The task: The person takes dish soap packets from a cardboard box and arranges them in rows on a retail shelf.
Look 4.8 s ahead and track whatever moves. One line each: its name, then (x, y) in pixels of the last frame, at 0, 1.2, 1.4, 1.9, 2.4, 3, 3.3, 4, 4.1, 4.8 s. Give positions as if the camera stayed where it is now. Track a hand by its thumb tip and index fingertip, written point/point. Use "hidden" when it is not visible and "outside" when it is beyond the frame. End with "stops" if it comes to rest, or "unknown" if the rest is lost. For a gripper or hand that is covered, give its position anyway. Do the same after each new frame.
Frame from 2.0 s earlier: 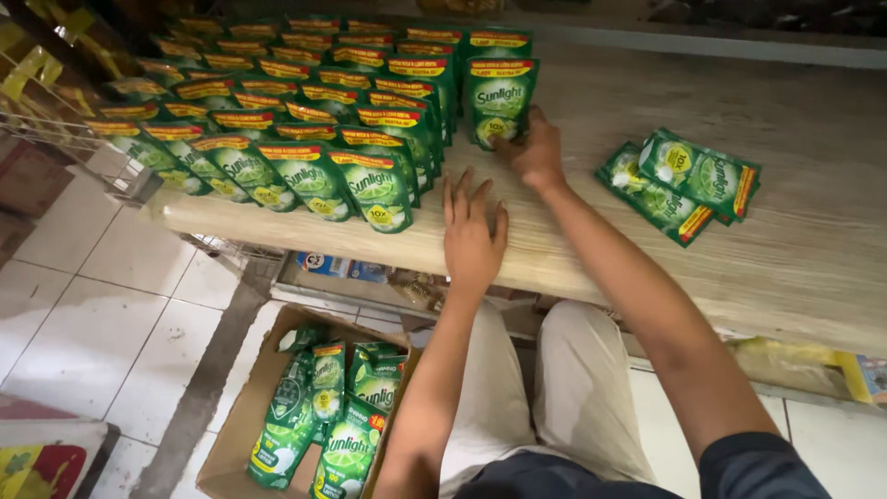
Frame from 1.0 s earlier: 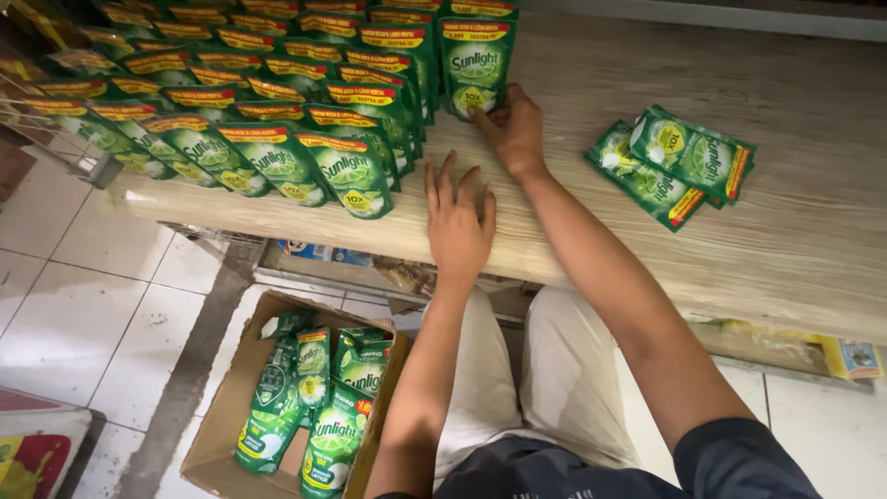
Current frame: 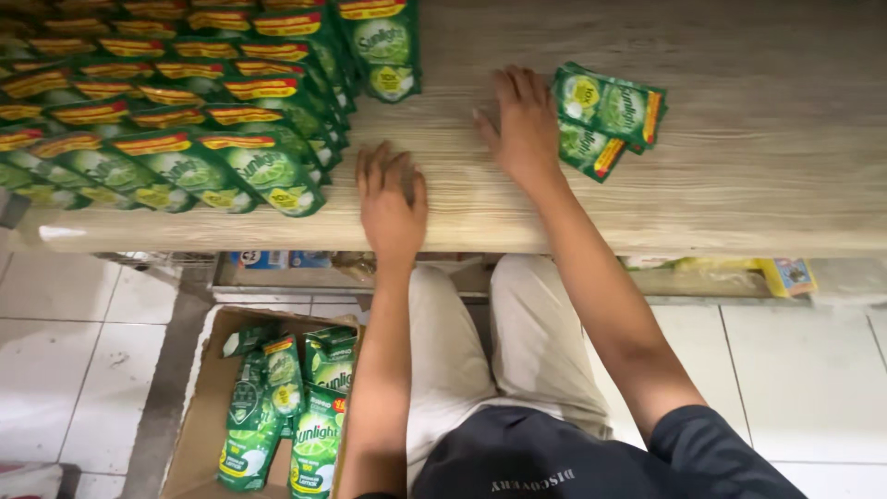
green Sunlight dish soap pouch: (577, 143) (544, 227) (549, 229) (558, 226) (504, 166) (430, 111) (387, 80) (378, 62) stops
left hand: (417, 173)/(407, 155) (535, 257)/(533, 245) (525, 255)/(530, 244) (515, 244)/(520, 232) (465, 183)/(462, 173) (401, 166)/(382, 138) (398, 168)/(367, 136) (405, 165)/(375, 137) (404, 166)/(375, 138) (404, 169)/(389, 142)
right hand: (481, 119)/(498, 79) (580, 261)/(580, 244) (575, 273)/(569, 261) (579, 251)/(572, 243) (522, 191)/(527, 175) (430, 153)/(450, 129) (393, 124)/(410, 101) (394, 111)/(412, 84) (394, 110)/(413, 83) (410, 95)/(425, 72)

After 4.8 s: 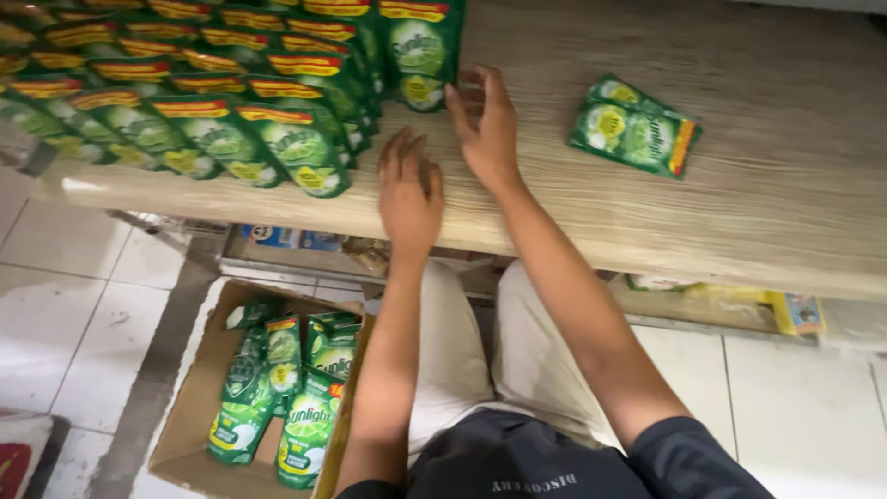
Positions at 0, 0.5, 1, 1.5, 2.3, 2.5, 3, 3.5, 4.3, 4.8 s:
green Sunlight dish soap pouch: (635, 136) (630, 143) (532, 172) (542, 159) (582, 153) (570, 163) (573, 147) (506, 138) (413, 73) (412, 68)
left hand: (433, 166)/(421, 137) (436, 163)/(436, 146) (485, 196)/(495, 191) (507, 175)/(501, 157) (537, 179)/(534, 149) (533, 171)/(530, 159) (523, 173)/(522, 155) (423, 180)/(417, 151) (429, 183)/(419, 163) (434, 187)/(438, 168)
right hand: (448, 92)/(466, 70) (550, 163)/(576, 119) (522, 224)/(529, 177) (527, 204)/(539, 169) (583, 174)/(585, 159) (580, 177)/(583, 162) (560, 181)/(581, 168) (497, 182)/(514, 168) (420, 120)/(443, 102) (442, 160)/(452, 115)

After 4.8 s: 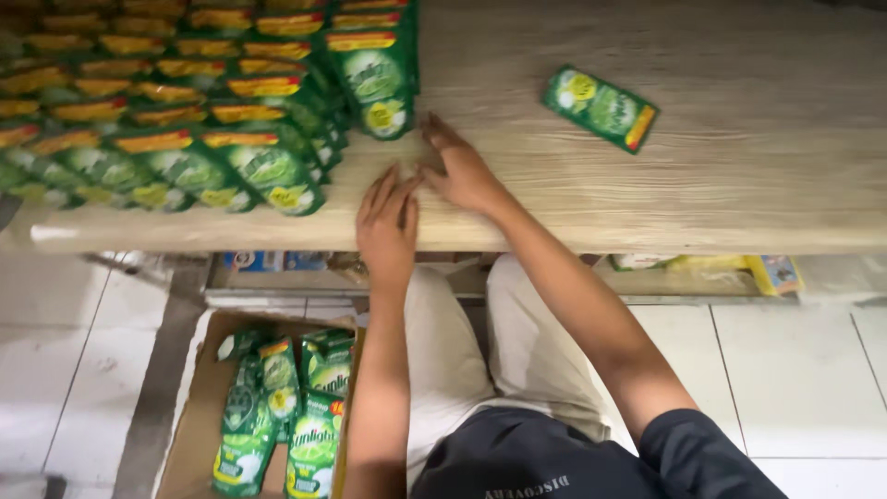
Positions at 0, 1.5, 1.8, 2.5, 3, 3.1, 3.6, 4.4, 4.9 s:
green Sunlight dish soap pouch: (600, 108) (529, 160) (522, 154) (530, 141) (532, 146) (533, 144) (544, 143) (525, 109) (525, 126)
left hand: (411, 197)/(412, 178) (511, 141)/(498, 115) (496, 154)/(494, 119) (500, 152)/(495, 128) (506, 148)/(509, 145) (512, 148)/(517, 147) (535, 179)/(522, 156) (522, 167)/(512, 141) (517, 173)/(519, 159)
right hand: (415, 169)/(421, 124) (501, 212)/(525, 145) (515, 198)/(542, 138) (564, 160)/(556, 151) (562, 162)/(558, 148) (562, 162)/(557, 152) (559, 161)/(556, 152) (538, 177)/(556, 136) (544, 167)/(564, 133)

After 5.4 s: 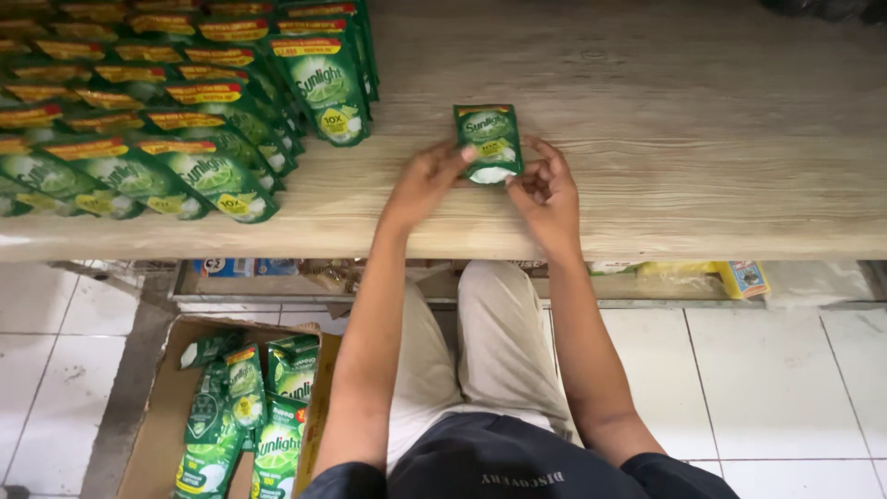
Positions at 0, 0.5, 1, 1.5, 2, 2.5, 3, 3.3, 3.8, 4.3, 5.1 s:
green Sunlight dish soap pouch: (488, 143) (496, 112) (486, 145) (355, 109) (347, 107) (292, 159) stops
green Sunlight dish soap pouch: (247, 387) (247, 387) (247, 387) (247, 387) (247, 387) (247, 387) (247, 387) (247, 387) (253, 404) (252, 406) (225, 455)
green Sunlight dish soap pouch: (208, 405) (208, 405) (208, 405) (208, 405) (208, 405) (208, 405) (208, 405) (208, 405) (208, 405) (220, 409) (261, 433)
left hand: (471, 153)/(472, 146) (475, 125)/(471, 100) (442, 161)/(434, 138) (350, 213)/(322, 190) (345, 224)/(322, 204) (321, 381)/(295, 360) (236, 476)/(214, 472) (263, 403)/(189, 428) (284, 420)/(221, 435) (267, 428)/(221, 450) (259, 447)/(247, 445)
right hand: (508, 184)/(529, 141) (511, 184)/(542, 127) (481, 192)/(487, 177) (366, 148)/(372, 126) (348, 149)/(359, 136) (315, 280)/(312, 260) (286, 419)/(252, 409) (289, 419)/(261, 403) (283, 418)/(257, 401) (288, 415)/(263, 395) (271, 444)/(223, 443)

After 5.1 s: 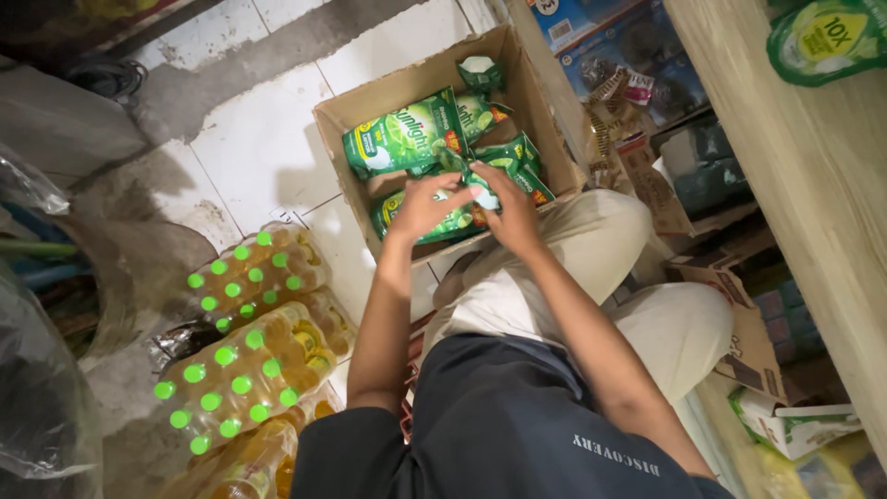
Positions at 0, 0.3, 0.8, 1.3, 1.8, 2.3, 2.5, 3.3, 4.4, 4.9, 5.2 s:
green Sunlight dish soap pouch: (481, 73) (481, 73) (484, 103) (541, 167) outside outside outside outside outside outside outside
green Sunlight dish soap pouch: (455, 169) (486, 172) (499, 166) (612, 224) outside outside stops
green Sunlight dish soap pouch: (475, 184) (517, 177) (533, 171) (683, 248) outside outside stops
left hand: (471, 193)/(457, 178) (465, 114)/(463, 85) (466, 111)/(480, 81) (508, 158)/(513, 144) (869, 287)/(880, 281) outside outside (882, 446)/outside outside outside outside
right hand: (484, 205)/(474, 165) (506, 180)/(524, 156) (517, 174)/(537, 159) (658, 251)/(700, 229) outside outside outside (867, 486)/outside (869, 421)/outside outside outside

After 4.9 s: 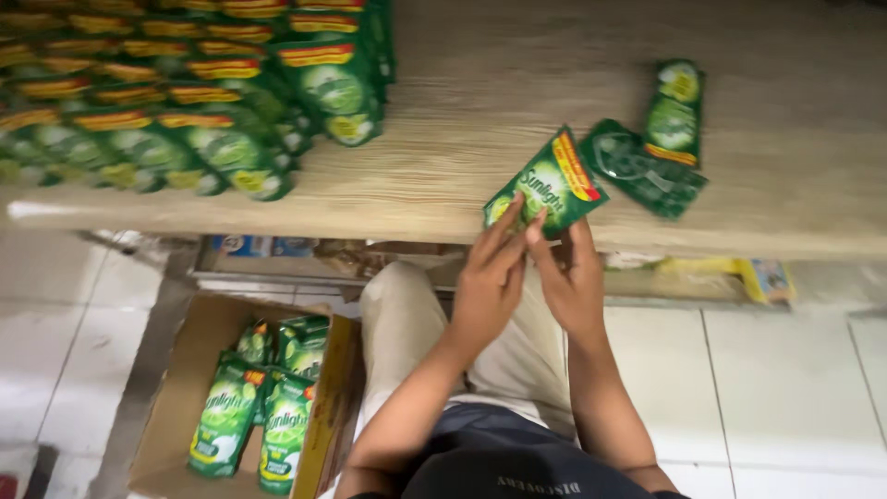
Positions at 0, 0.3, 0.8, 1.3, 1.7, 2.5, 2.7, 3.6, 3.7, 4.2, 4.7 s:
green Sunlight dish soap pouch: (546, 190) (615, 223) (695, 258) (689, 271) (615, 258) (425, 174) (423, 172) (329, 111) (331, 112) (315, 108) (315, 108)
green Sunlight dish soap pouch: (643, 171) (643, 171) (643, 171) (643, 171) (643, 171) (643, 171) (643, 171) (643, 171) (643, 171) (632, 157) (522, 199)
left hand: (520, 252)/(537, 214) (566, 231)/(558, 184) (643, 246)/(643, 241) (660, 264)/(668, 253) (593, 242)/(592, 235) (408, 147)/(405, 140) (396, 172)/(390, 147) (360, 201)/(345, 169) (373, 204)/(362, 175) (420, 212)/(427, 189) (453, 222)/(445, 184)
right hand: (536, 230)/(548, 202) (615, 241)/(604, 232) (691, 265)/(687, 250) (661, 278)/(672, 269) (623, 252)/(627, 245) (476, 143)/(482, 135) (460, 196)/(467, 176) (356, 147)/(379, 146) (359, 153)/(380, 137) (576, 163)/(613, 126) (503, 257)/(506, 203)

